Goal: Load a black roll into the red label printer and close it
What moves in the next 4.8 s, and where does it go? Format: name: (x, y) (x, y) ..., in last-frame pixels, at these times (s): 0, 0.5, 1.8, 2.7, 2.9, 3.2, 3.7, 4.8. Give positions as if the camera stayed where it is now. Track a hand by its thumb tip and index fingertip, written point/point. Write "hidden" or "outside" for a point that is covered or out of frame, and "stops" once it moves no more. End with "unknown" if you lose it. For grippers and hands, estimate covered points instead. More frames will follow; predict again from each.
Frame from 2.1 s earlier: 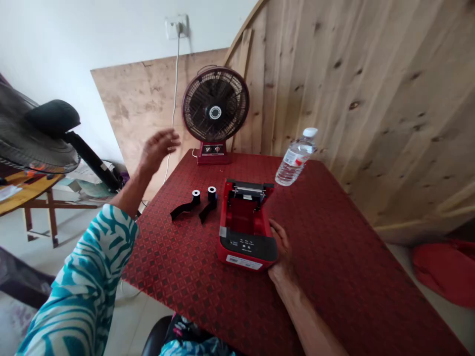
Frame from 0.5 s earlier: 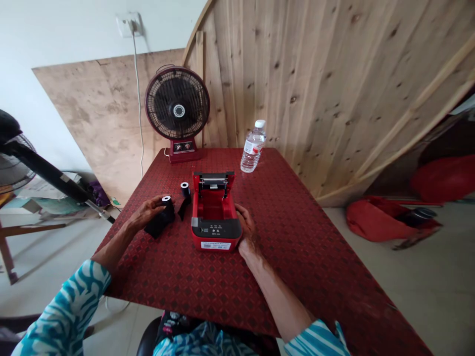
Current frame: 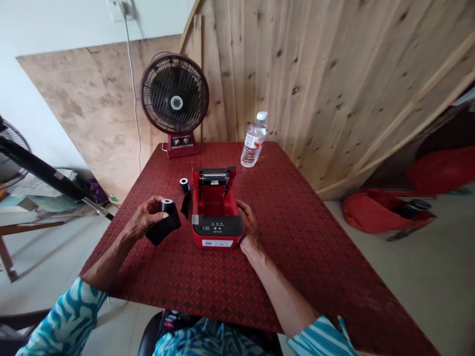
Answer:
black roll with white core: (169, 211) hidden (194, 262) (201, 227) (216, 206) (214, 204) (216, 209) (216, 208)
right hand: (237, 207)/(233, 201) (236, 207)/(233, 202) (213, 287)/(209, 240) (260, 283)/(231, 245) (276, 209)/(267, 198) (258, 213)/(252, 207) (250, 218)/(243, 213) (248, 200)/(242, 193)

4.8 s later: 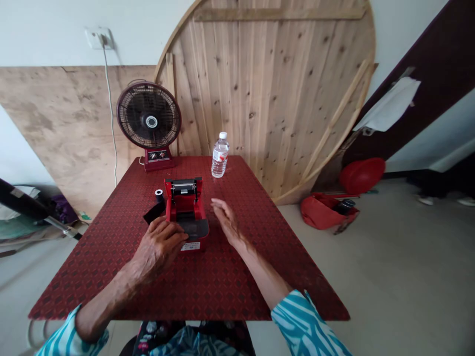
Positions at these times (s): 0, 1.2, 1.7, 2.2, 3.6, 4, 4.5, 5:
black roll with white core: (186, 216) (186, 216) (186, 216) (186, 216) (186, 216) (186, 209) (185, 211) (172, 192)
left hand: (184, 238)/(189, 239) (165, 231)/(172, 220) (150, 216)/(151, 212) (166, 221)/(169, 209) (170, 210)/(174, 205) (185, 204)/(190, 204) (185, 214)/(190, 214) (166, 199)/(172, 190)
right hand: (214, 206)/(210, 200) (204, 210)/(202, 200) (208, 214)/(203, 208) stops

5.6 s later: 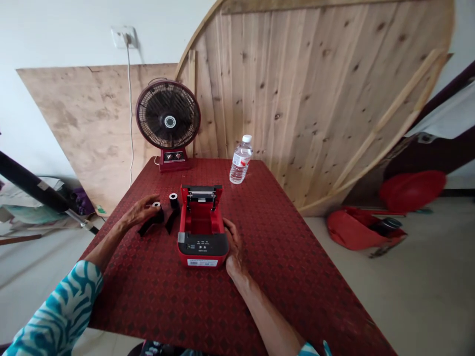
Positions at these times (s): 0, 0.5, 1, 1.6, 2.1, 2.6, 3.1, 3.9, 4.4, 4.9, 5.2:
black roll with white core: (174, 201) (173, 199) (192, 217) (197, 221) (202, 226) stops
left hand: (161, 205)/(161, 199) (173, 199)/(170, 195) (190, 223)/(191, 212) (200, 223)/(203, 222) (200, 250)/(201, 230) (202, 249)/(204, 251) (199, 259)/(206, 254) (179, 242)/(187, 231) (182, 234)/(183, 217) (181, 236)/(184, 215) (182, 236)/(184, 213)
right hand: (225, 227)/(220, 220) (225, 227)/(220, 219) (224, 226)/(219, 218) (223, 226)/(219, 218) (225, 227)/(219, 218) (224, 228)/(218, 219) (230, 190)/(218, 193) (221, 222)/(220, 211) (225, 223)/(220, 216) stops

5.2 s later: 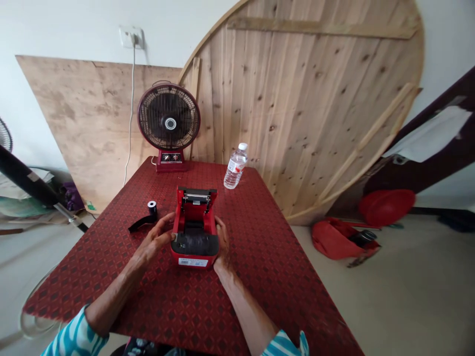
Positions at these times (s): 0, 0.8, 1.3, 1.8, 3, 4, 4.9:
black roll with white core: (153, 210) (153, 210) (153, 210) hidden (190, 220) (197, 227) (197, 227)
black roll with white core: (194, 226) (191, 223) (165, 193) (169, 204) stops
left hand: (175, 235)/(179, 213) (193, 228)/(200, 225) (167, 201)/(172, 187) unknown
right hand: (218, 225)/(212, 217) (216, 225)/(211, 217) (217, 226)/(212, 218) (217, 225)/(212, 218) (215, 224)/(211, 217) (216, 224)/(211, 217) (220, 203)/(216, 196)

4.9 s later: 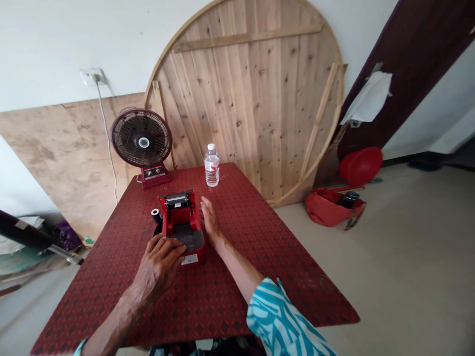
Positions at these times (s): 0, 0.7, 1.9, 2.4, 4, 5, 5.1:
black roll with white core: (182, 228) hidden hidden hidden (181, 218) (143, 228) (143, 228)
left hand: (181, 253)/(187, 250) (169, 249)/(171, 234) (166, 236)/(165, 222) (167, 236)/(167, 222) (177, 222)/(181, 210) (157, 215)/(157, 211) (158, 215)/(157, 212)
right hand: (201, 203)/(198, 198) (197, 218)/(197, 210) (202, 221)/(198, 216) stops

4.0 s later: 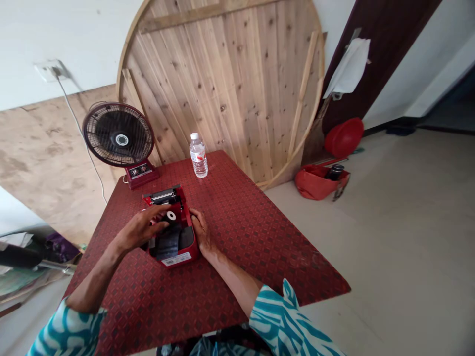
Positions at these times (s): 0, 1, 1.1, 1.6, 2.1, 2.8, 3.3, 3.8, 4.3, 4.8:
black roll with white core: (168, 219) (130, 235) stops
black roll with white core: hidden (146, 217) (146, 217) (144, 219) (169, 225) (172, 225) (172, 225) (172, 225) hidden hidden
left hand: (164, 222)/(168, 209) (145, 218)/(146, 213) (146, 217)/(145, 214) (142, 224)/(142, 214) (173, 227)/(178, 223) (171, 242)/(173, 235) (170, 248)/(174, 248) (168, 259)/(173, 252) (164, 258)/(166, 244) (153, 251)/(159, 239)
right hand: (194, 217)/(187, 210) (193, 216)/(188, 210) (193, 216)/(188, 210) (193, 216)/(187, 210) (193, 217)/(187, 210) (193, 216)/(187, 210) (193, 217)/(187, 210) (182, 184)/(176, 188) (187, 217)/(186, 207) (188, 218)/(188, 206)

